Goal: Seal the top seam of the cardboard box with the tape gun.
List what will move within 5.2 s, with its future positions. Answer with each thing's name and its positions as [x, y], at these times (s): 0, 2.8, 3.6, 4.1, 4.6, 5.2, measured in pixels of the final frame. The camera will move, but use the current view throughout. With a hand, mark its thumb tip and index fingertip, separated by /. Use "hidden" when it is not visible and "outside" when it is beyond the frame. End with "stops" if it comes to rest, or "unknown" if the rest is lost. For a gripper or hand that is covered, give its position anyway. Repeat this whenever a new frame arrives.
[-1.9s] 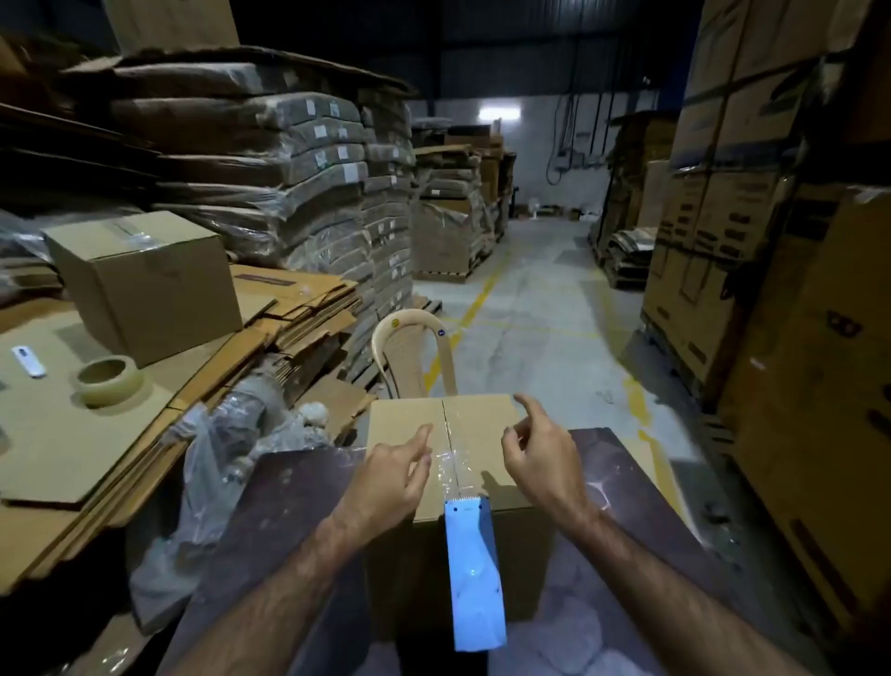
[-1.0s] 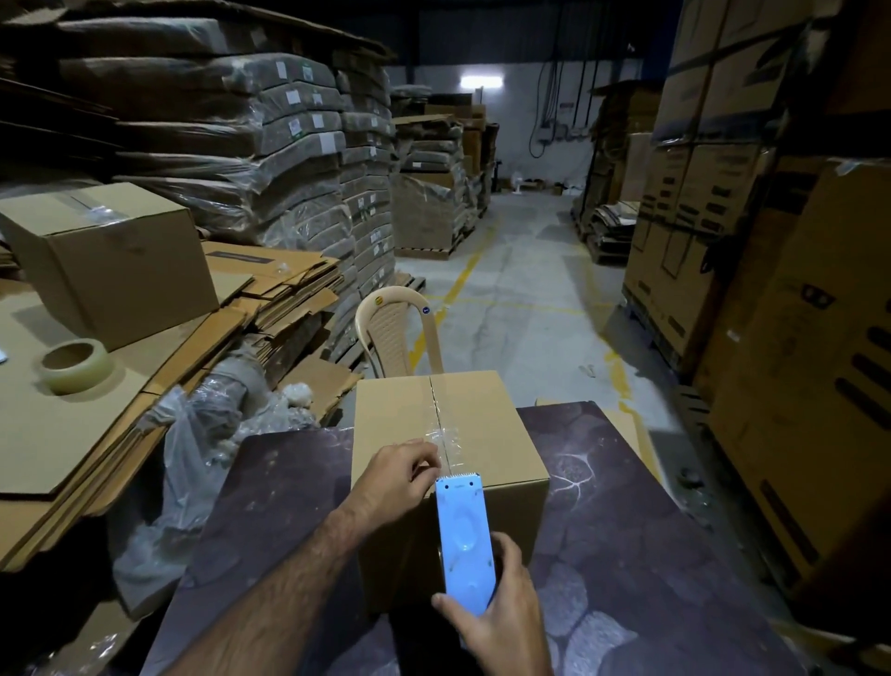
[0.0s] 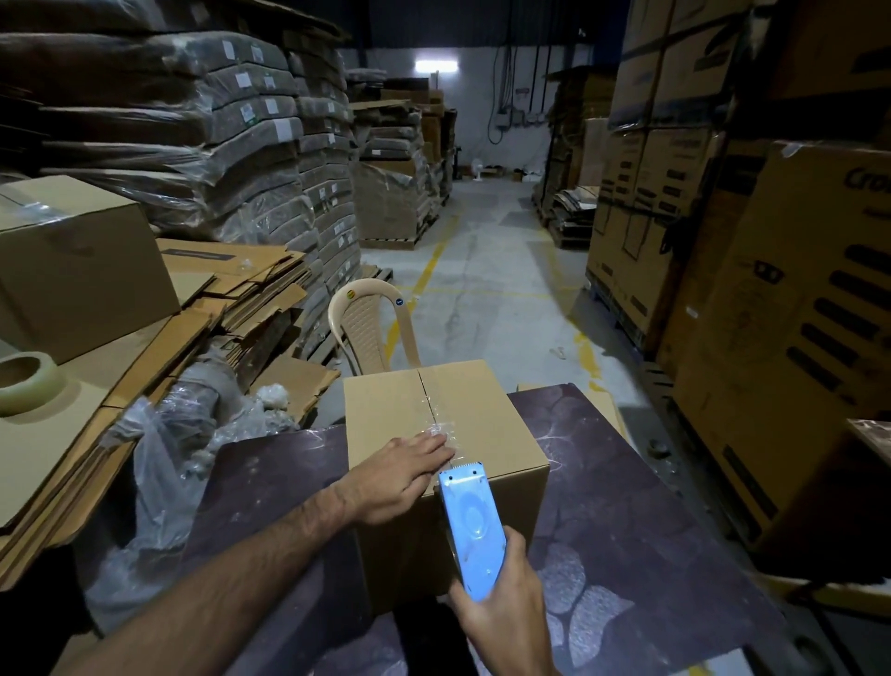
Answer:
blue tape gun with clear tape roll: [473, 531] [483, 617] [477, 598] hidden hidden [473, 578]
left hand: [434, 467]/[456, 439] [433, 518]/[478, 450] [432, 510]/[468, 439] unknown
right hand: [452, 578]/[488, 530] [461, 627]/[493, 600] [448, 615]/[488, 585] unknown

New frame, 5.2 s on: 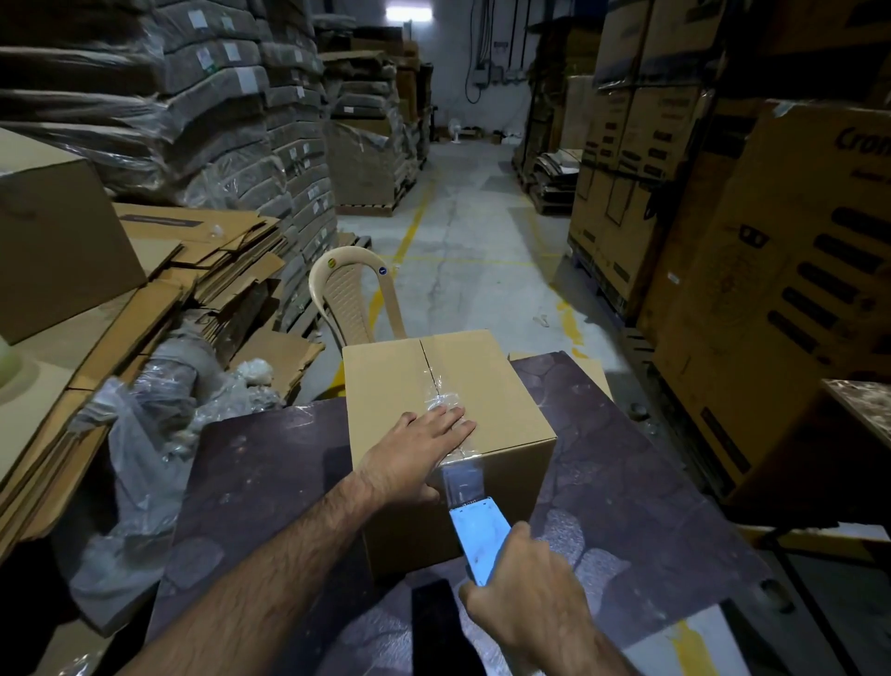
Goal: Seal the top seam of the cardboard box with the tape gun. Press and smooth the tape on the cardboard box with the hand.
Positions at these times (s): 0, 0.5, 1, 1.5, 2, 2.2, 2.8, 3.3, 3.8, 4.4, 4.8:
blue tape gun with clear tape roll: [491, 557] [495, 546] [489, 527] [501, 650] [570, 560] [594, 524] [623, 513] [630, 513] [651, 501] stops
left hand: [439, 486]/[473, 412] [430, 487]/[471, 412] [429, 493]/[471, 413] [425, 482]/[461, 403] [443, 492]/[464, 401] [517, 477]/[519, 430] [595, 546]/[610, 526] [598, 522]/[600, 490] [442, 421]/[450, 389] [433, 422]/[432, 393] [431, 422]/[431, 391]
right hand: [456, 575]/[500, 537] [452, 519]/[484, 510] [443, 489]/[454, 466] [470, 614]/[485, 615] [552, 553]/[581, 543] [570, 534]/[613, 519] [624, 586]/[635, 546] [634, 569]/[628, 549] [555, 428]/[544, 417] [456, 430]/[439, 401] [445, 415]/[433, 392]

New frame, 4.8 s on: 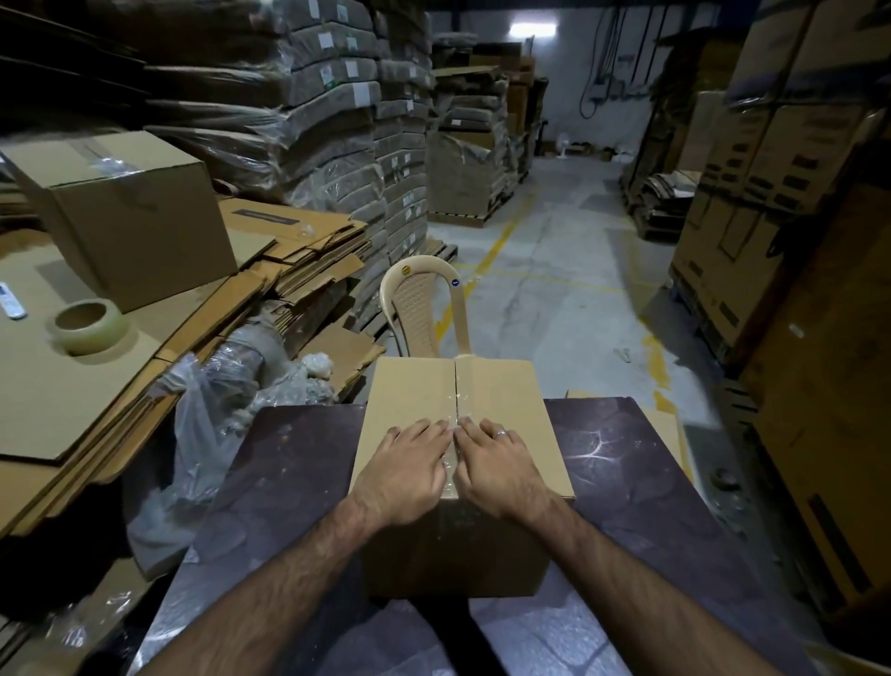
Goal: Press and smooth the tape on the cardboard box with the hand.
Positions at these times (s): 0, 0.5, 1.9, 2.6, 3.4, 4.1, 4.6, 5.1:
left hand: [446, 458]/[454, 424] [442, 457]/[445, 418] [430, 450]/[436, 410] [431, 452]/[430, 411] [448, 468]/[462, 429] [457, 514]/[460, 425] [459, 514]/[461, 440] [453, 509]/[453, 425]
right hand: [460, 454]/[456, 425] [464, 467]/[458, 450] [447, 450]/[439, 420] [455, 453]/[456, 429] [479, 464]/[468, 429] [461, 517]/[467, 433] [463, 510]/[459, 438] [469, 510]/[458, 428]

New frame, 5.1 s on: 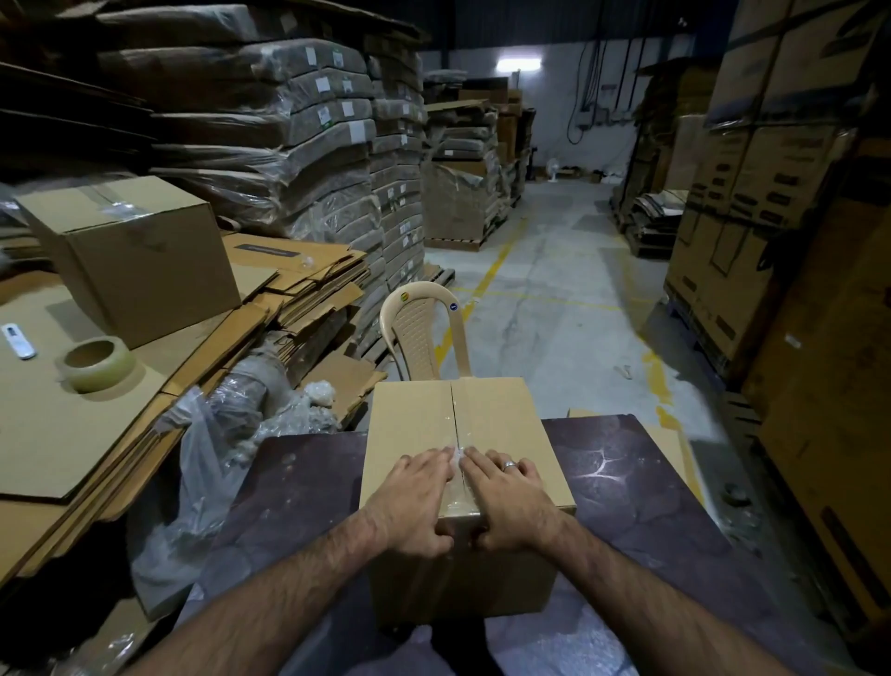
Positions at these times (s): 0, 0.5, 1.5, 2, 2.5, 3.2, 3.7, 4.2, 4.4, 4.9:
left hand: [458, 534]/[455, 449] [453, 535]/[453, 483] [451, 564]/[433, 486] [448, 543]/[435, 485] [449, 551]/[435, 493] [450, 559]/[435, 490] [448, 524]/[439, 491] [443, 511]/[442, 488] [445, 532]/[443, 490] [447, 541]/[442, 491]
right hand: [474, 534]/[461, 452] [473, 531]/[458, 475] [492, 568]/[488, 498] [494, 550]/[494, 490] [471, 544]/[498, 496] [476, 556]/[501, 493] [472, 515]/[502, 501] [465, 505]/[503, 504] [464, 523]/[501, 499] [483, 547]/[499, 498]

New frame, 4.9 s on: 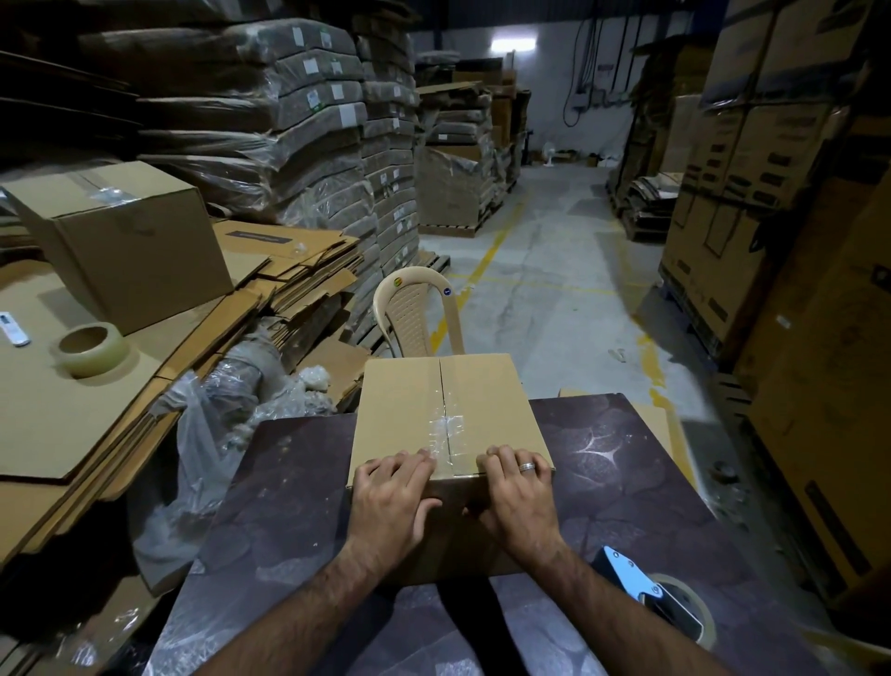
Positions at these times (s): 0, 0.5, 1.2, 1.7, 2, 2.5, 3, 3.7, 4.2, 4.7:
left hand: [436, 511]/[431, 464] [432, 486]/[433, 465] [445, 537]/[430, 472] [439, 533]/[430, 468] [429, 526]/[433, 472] [417, 518]/[434, 469] [416, 512]/[434, 468] [445, 545]/[433, 476] [444, 493]/[442, 426] [440, 490]/[436, 418]
right hand: [470, 517]/[486, 469] [460, 478]/[486, 475] [464, 527]/[483, 471] [490, 531]/[485, 470] [458, 526]/[486, 472] [439, 505]/[491, 475] [443, 476]/[488, 472] [456, 529]/[482, 479] [467, 493]/[455, 436] [465, 490]/[449, 426]

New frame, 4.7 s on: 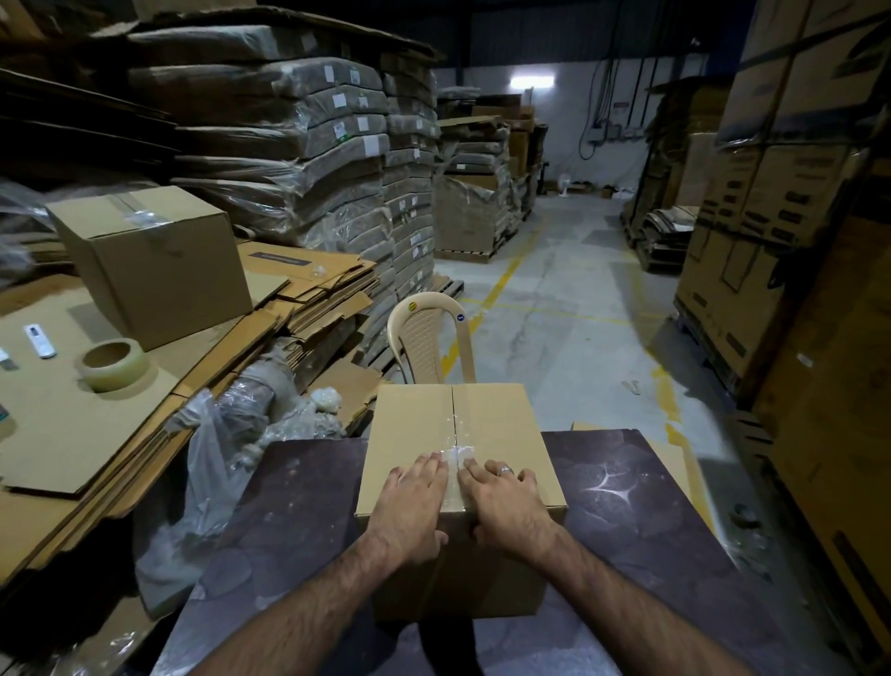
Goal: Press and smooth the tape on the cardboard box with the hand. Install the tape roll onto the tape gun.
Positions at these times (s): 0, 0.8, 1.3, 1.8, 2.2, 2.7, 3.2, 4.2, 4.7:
blue tape gun with clear tape roll: [685, 664] [685, 664] [685, 664] [685, 664] [685, 664] [685, 664] [685, 664] [685, 672] [710, 593]
left hand: [449, 525]/[448, 449] [444, 522]/[443, 447] [447, 522]/[448, 452] [435, 508]/[446, 459] [434, 506]/[446, 492] [454, 497]/[458, 464] [586, 541]/[587, 499] outside [605, 558]/[636, 578]
right hand: [475, 527]/[461, 458] [470, 515]/[462, 459] [466, 516]/[462, 467] [471, 503]/[469, 492] [474, 502]/[475, 504] [497, 484]/[490, 462] [615, 518]/[617, 496] outside [752, 604]/[738, 584]

